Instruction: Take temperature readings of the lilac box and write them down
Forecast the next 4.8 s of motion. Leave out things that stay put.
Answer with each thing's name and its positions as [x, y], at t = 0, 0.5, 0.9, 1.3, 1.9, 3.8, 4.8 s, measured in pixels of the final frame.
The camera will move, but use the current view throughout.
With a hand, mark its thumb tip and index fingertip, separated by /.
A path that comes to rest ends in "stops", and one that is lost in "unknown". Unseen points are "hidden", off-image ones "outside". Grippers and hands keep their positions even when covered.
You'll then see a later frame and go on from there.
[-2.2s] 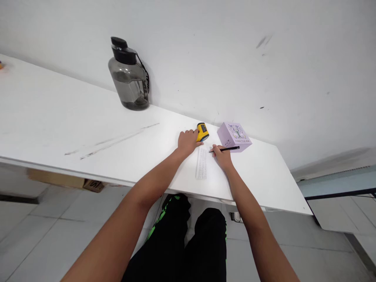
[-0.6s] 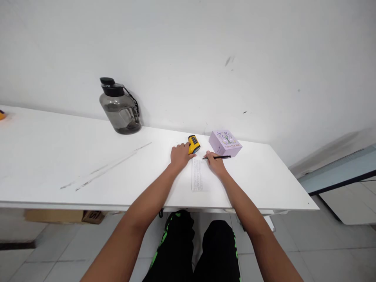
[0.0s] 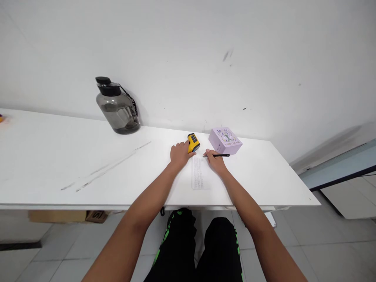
black pen: [217, 155] [212, 160] [212, 161] [198, 161] [195, 160] [204, 153] [204, 153]
left hand: [195, 152]/[189, 143] [195, 152]/[189, 143] [196, 152]/[189, 143] [196, 152]/[189, 143] [196, 152]/[188, 143] [196, 147]/[190, 137] [203, 145]/[205, 149]

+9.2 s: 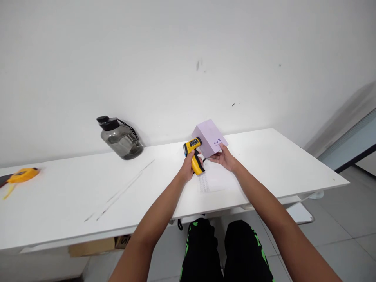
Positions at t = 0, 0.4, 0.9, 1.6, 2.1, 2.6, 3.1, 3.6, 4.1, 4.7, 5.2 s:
yellow infrared thermometer: [193, 151] [193, 151] [193, 151] [193, 151] [193, 151] [193, 151] [183, 148] [181, 145] [191, 148] [191, 150] [193, 151]
black pen: [203, 160] [203, 160] [203, 160] [203, 160] [203, 160] [203, 160] [203, 160] [203, 160] [203, 160] [203, 160] [197, 164]
lilac box: [210, 138] [210, 138] [210, 138] [210, 138] [209, 137] [209, 137] [215, 135] [224, 137] [240, 136] stops
left hand: [194, 148]/[199, 153] [194, 148]/[199, 153] [195, 148]/[199, 154] [194, 149]/[200, 153] [194, 148]/[199, 156] [195, 148]/[199, 155] [188, 146]/[191, 151] [188, 148]/[184, 152] [194, 153]/[188, 152] [194, 154]/[188, 153] [192, 159]/[189, 155]
right hand: [219, 143]/[212, 144] [219, 143]/[213, 144] [219, 143]/[213, 144] [219, 142]/[212, 145] [219, 142]/[213, 144] [219, 142]/[213, 145] [224, 141]/[223, 140] [229, 142]/[240, 133] [233, 142]/[248, 135] [209, 156]/[210, 145] [203, 165]/[201, 160]

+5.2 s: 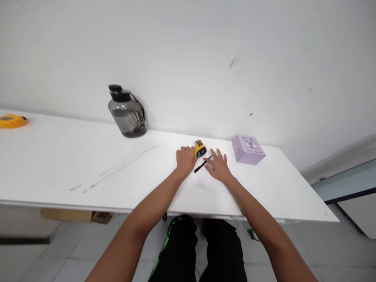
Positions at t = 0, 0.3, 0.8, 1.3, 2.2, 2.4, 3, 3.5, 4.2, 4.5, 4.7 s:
black pen: [203, 164] [203, 166] [228, 149] [230, 159] [224, 161] stops
left hand: [196, 157]/[194, 152] [201, 157]/[194, 151] [203, 159]/[195, 153] stops
right hand: [206, 166]/[204, 160] [208, 164]/[207, 163] [228, 155]/[228, 155] [221, 154]/[213, 156] [213, 159]/[213, 165] stops

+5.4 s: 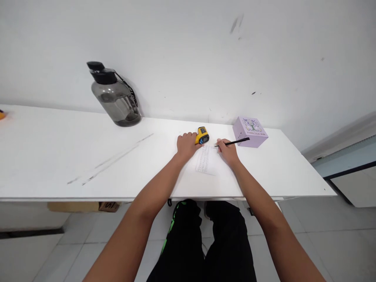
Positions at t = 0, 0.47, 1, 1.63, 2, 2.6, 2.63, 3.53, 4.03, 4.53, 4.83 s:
yellow infrared thermometer: [201, 136] [201, 137] [203, 132] [187, 123] [190, 123] [194, 124] [194, 124] [206, 130] stops
black pen: [232, 143] [223, 151] [224, 152] [212, 157] stops
lilac box: [250, 132] [250, 132] [250, 132] [250, 132] [250, 132] [250, 131] [251, 130] [232, 122] [228, 123] stops
left hand: [203, 144]/[197, 137] [203, 144]/[197, 137] [206, 140]/[199, 131] [194, 128]/[189, 129] unknown
right hand: [217, 140]/[217, 147] [216, 145]/[216, 142] [212, 147]/[210, 146] [217, 148]/[209, 143] [228, 139]/[228, 131] [240, 137]/[263, 133] [242, 136]/[264, 133] [249, 132]/[233, 129] [244, 131]/[227, 129] stops

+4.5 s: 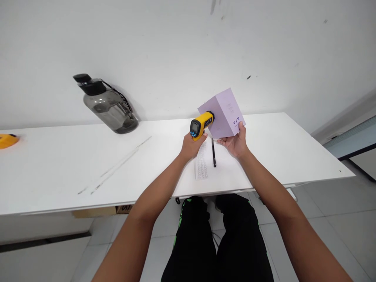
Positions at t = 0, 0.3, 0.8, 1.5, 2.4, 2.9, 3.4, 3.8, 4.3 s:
yellow infrared thermometer: [200, 126] [200, 127] [201, 127] [189, 131] [183, 135] stops
black pen: [214, 153] [214, 153] [214, 153] [214, 153] [213, 152] [209, 133] [214, 137] [219, 141] [218, 143]
lilac box: [223, 114] [223, 114] [234, 110] [244, 119] stops
left hand: [207, 134]/[204, 134] [207, 135]/[204, 132] [206, 134]/[201, 127] [195, 136]/[184, 132] [203, 143]/[206, 133] [201, 144]/[207, 140] stops
right hand: [241, 120]/[223, 122] [241, 121]/[224, 122] [244, 121]/[245, 119] [237, 128]/[258, 120] [209, 142]/[212, 132] [216, 138]/[214, 135] unknown

